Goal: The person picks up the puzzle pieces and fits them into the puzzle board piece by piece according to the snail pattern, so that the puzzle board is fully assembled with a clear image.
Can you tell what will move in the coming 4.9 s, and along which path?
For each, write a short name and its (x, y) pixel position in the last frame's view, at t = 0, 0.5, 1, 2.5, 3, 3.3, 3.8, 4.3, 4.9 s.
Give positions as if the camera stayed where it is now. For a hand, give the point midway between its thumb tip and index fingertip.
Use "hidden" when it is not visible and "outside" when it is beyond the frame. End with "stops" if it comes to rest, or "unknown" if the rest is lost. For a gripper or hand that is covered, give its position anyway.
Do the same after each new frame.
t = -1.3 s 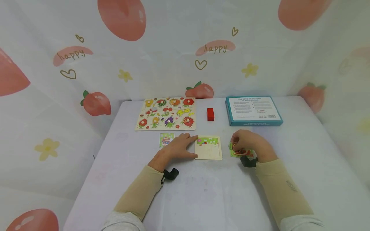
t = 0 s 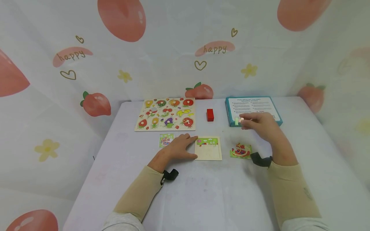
green and red puzzle edge piece: (238, 121) (237, 119) (231, 120) (201, 137) (200, 143) (201, 145) stops
right hand: (239, 120) (236, 116) (228, 119) (197, 138) (197, 144) (198, 147) (200, 150) stops

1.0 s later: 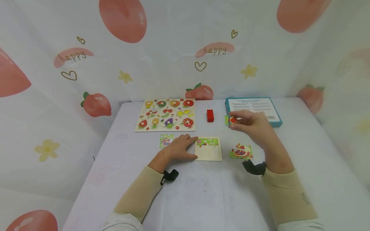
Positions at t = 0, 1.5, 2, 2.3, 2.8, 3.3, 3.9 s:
green and red puzzle edge piece: (231, 121) (201, 138) (200, 144) (201, 146) stops
right hand: (228, 119) (197, 139) (197, 145) (199, 147) (200, 150) stops

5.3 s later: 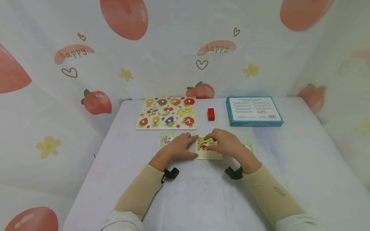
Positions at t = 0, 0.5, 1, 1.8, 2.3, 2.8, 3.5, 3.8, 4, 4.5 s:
right hand: (204, 146) (212, 138) (222, 133) (241, 132) (244, 139) (241, 146) stops

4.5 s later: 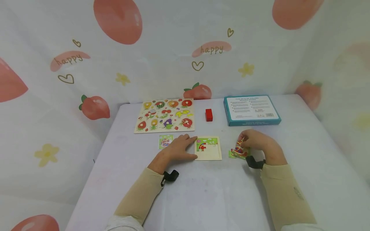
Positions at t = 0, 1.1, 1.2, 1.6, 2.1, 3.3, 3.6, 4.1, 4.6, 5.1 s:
red and purple snail-shell puzzle piece: (239, 145) (247, 131) (247, 130) (246, 127) (236, 126) (212, 139) (210, 141) (208, 143) (208, 146) (208, 147)
right hand: (239, 147) (244, 128) (244, 126) (244, 122) (234, 125) (210, 139) (207, 141) (205, 144) (205, 149) (204, 149)

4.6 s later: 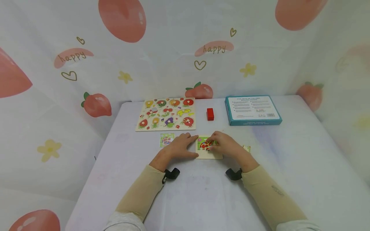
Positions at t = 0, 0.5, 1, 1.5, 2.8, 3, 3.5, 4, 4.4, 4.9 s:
right hand: (206, 147) (205, 147) (206, 148) (207, 148) (225, 132) (229, 131) (242, 131) (245, 140) (246, 147) (244, 152)

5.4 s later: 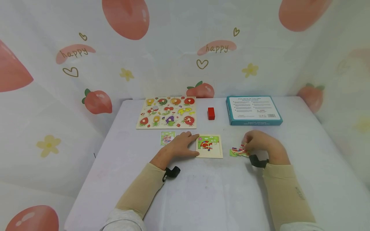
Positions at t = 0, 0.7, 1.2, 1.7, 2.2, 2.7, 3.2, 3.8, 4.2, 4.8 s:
light green puzzle piece with red tab: (245, 147) (247, 142) (248, 141) (249, 132) (246, 126) (234, 127) (222, 135) (216, 144) stops
right hand: (244, 149) (245, 144) (247, 144) (247, 134) (245, 126) (234, 129) (221, 136) (214, 145) (213, 148) (213, 149)

